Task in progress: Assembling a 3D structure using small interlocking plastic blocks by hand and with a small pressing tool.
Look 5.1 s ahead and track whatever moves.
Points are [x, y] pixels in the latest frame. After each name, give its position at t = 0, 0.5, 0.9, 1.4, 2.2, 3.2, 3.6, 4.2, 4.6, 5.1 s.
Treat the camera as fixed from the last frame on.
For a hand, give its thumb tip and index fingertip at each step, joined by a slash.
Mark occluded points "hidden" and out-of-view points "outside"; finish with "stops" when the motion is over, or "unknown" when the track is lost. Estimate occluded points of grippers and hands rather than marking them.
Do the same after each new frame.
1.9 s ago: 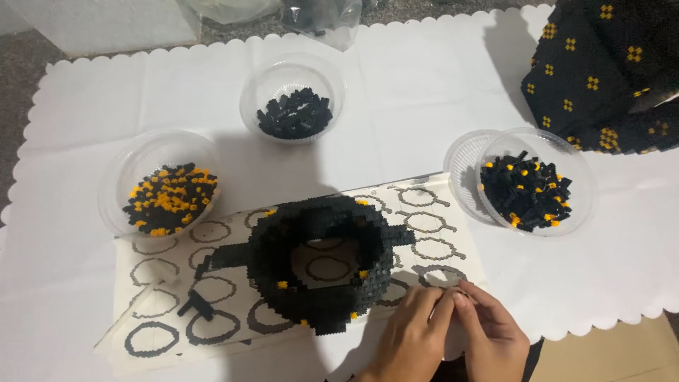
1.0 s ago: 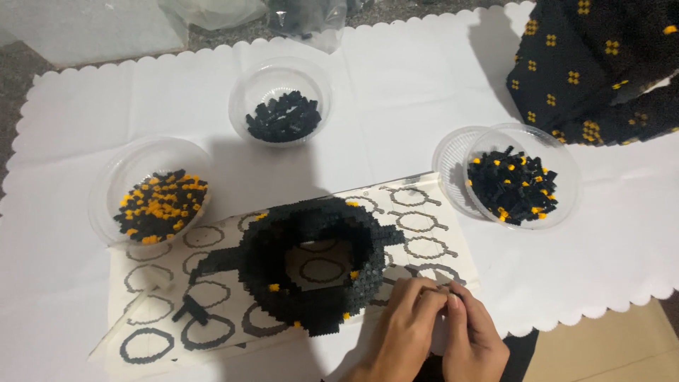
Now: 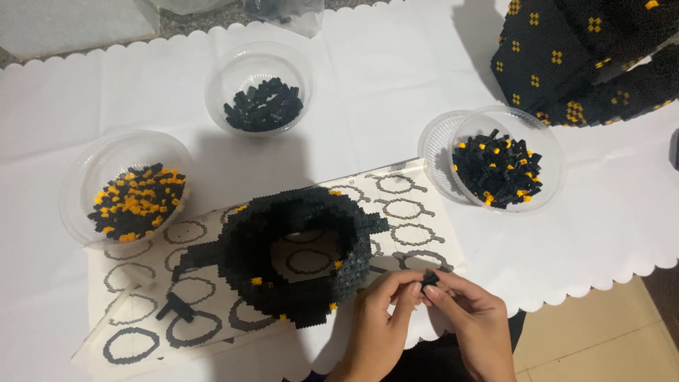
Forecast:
small stepped black block cluster: [430, 279] [430, 285] [435, 283] [441, 285] [447, 270] [435, 286] [439, 284] [432, 271] stops
left hand: [414, 286]/[424, 278] [422, 286]/[427, 280] [429, 284]/[435, 273] [433, 282]/[440, 276] [437, 267]/[444, 262] [424, 301]/[424, 269] [425, 282]/[435, 267] [420, 269]/[430, 255] [432, 277]/[420, 272] [427, 280]/[420, 289]
right hand: [429, 292]/[428, 276] [432, 296]/[423, 269] [436, 296]/[431, 280] [443, 299]/[444, 282] [448, 280]/[449, 269] [451, 294]/[433, 271] [454, 292]/[443, 270] [438, 284]/[434, 264] [442, 270]/[426, 262] [441, 271]/[426, 264]

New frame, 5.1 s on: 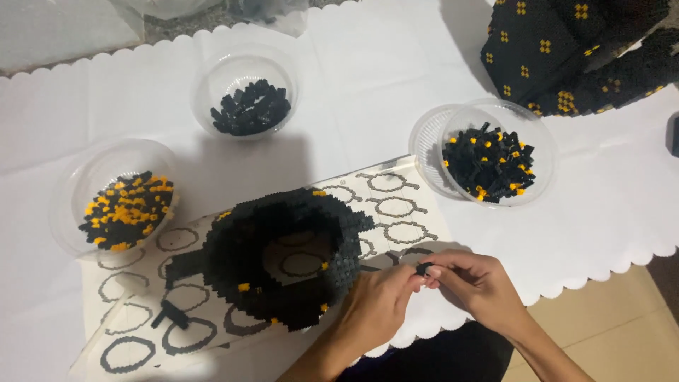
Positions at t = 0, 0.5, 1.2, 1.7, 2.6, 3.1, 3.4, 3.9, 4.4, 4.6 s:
small stepped black block cluster: [424, 270] [425, 270] [467, 239] [471, 238] [455, 244] [455, 237] [449, 236] [458, 231] [452, 231] [458, 228]
tiny black block: hidden [432, 292] [420, 282] [419, 281] hidden hidden hidden hidden [356, 301] [360, 297]
left hand: [418, 279]/[412, 289] [426, 299]/[436, 287] [416, 288]/[424, 276] [415, 286]/[425, 272] unknown
right hand: [433, 269]/[419, 263] [434, 270]/[421, 262] [477, 242]/[464, 227] [480, 242]/[470, 228] [466, 245]/[464, 238] [459, 249]/[460, 230] [447, 251]/[453, 225] [460, 246]/[467, 221] [461, 243]/[462, 231] [468, 243]/[466, 230]

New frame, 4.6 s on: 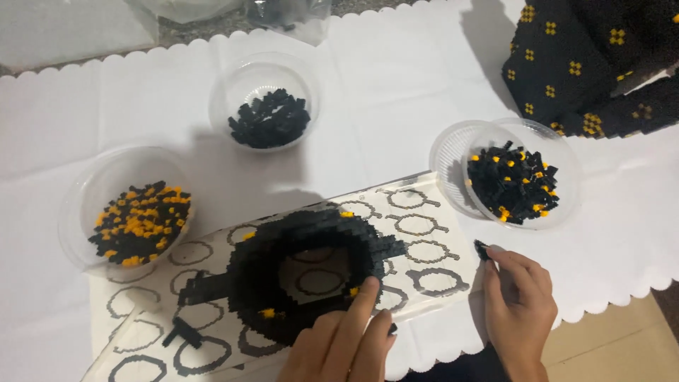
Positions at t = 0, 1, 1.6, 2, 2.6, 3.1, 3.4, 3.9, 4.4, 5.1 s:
tiny black block: [393, 329] [387, 331] [357, 313] [331, 297] [339, 298] [345, 299] stops
left hand: [390, 330]/[384, 321] [374, 334]/[379, 320] [338, 327]/[350, 294] [318, 301]/[329, 277] [329, 297]/[340, 276] [333, 295]/[345, 281] [336, 298]/[345, 281] stops
right hand: [492, 266]/[490, 253] [449, 280]/[450, 261] [453, 282]/[456, 268] [406, 343]/[408, 321] [395, 325]/[406, 290] [454, 285]/[452, 268] stops

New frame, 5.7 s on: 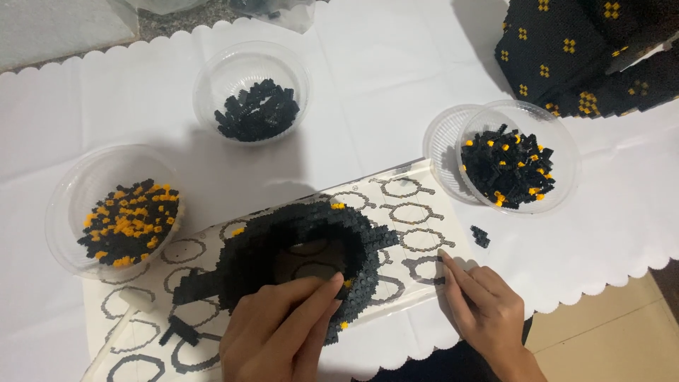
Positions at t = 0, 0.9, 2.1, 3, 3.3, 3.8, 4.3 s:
black and yellow block teapot structure: [298, 268] [298, 268] [298, 268] [298, 268] [298, 268] [292, 282] [245, 298]
tiny black block: [343, 294] [352, 274] [370, 250] hidden hidden hidden hidden
short black block strip: [188, 282] [188, 282] [188, 282] [217, 239] [205, 260] [199, 268] [139, 290]
left hand: [331, 296]/[337, 280] [346, 274]/[351, 261] [352, 245]/[362, 247] [191, 249]/[197, 240] [174, 284]/[173, 267] [175, 296]/[171, 281] [120, 315]/[113, 303]
right hand: [449, 274]/[446, 255] [390, 334]/[385, 313] [378, 315]/[375, 304] [374, 314]/[375, 309] [389, 310]/[388, 294] [372, 342]/[378, 290] outside/[331, 308]

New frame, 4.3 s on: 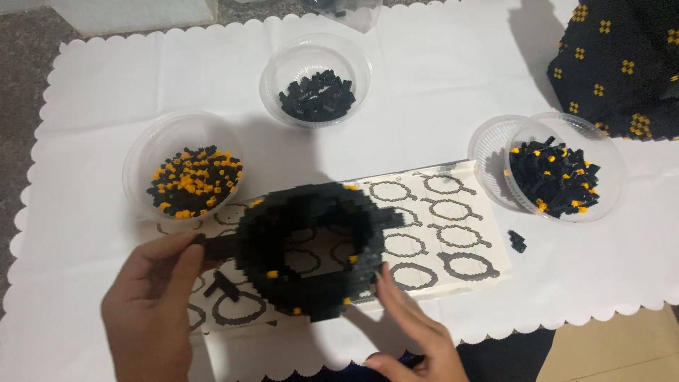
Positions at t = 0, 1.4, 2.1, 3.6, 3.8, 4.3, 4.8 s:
black and yellow block teapot structure: [311, 250] [279, 249] [271, 247] [279, 237] [279, 243] [269, 248] [267, 250]
short black block strip: [198, 241] hidden [400, 341] [396, 291] [420, 273] [355, 236] [353, 246]
left hand: [197, 251]/[192, 239] [190, 268]/[175, 256] [373, 329]/[376, 350] [339, 262]/[344, 257] [340, 270]/[344, 266] [341, 260]/[355, 239] [337, 258]/[349, 249]
right hand: [361, 359]/[380, 277] [353, 347]/[360, 278] [418, 356]/[405, 332] [406, 294]/[397, 275] [425, 275]/[423, 257] [373, 238]/[363, 237] [369, 249]/[358, 246]

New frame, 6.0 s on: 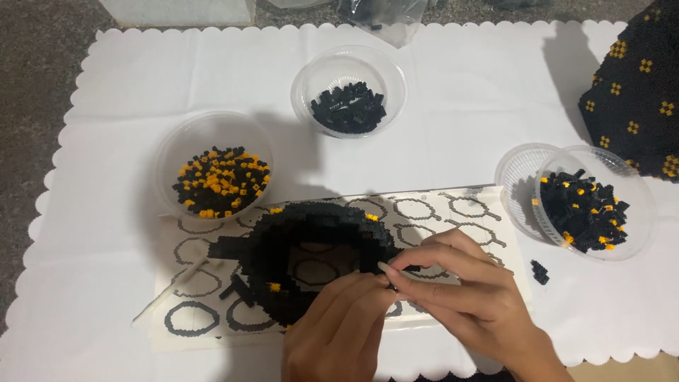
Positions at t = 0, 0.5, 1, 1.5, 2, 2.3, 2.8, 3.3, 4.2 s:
left hand: [384, 294]/[393, 296] [378, 294]/[391, 287] [376, 305]/[364, 282] [375, 304]/[367, 283] [373, 305]/[365, 286] [371, 304]/[364, 284] [369, 302]/[364, 284] [371, 303]/[363, 283] [358, 305]/[357, 282]
right hand: [405, 292]/[387, 277] [400, 287]/[389, 280] [401, 286]/[389, 284] [401, 292]/[390, 281] [399, 288]/[398, 279] [402, 284]/[403, 279] [401, 280]/[406, 284] [397, 286]/[404, 279] [402, 282]/[412, 265]

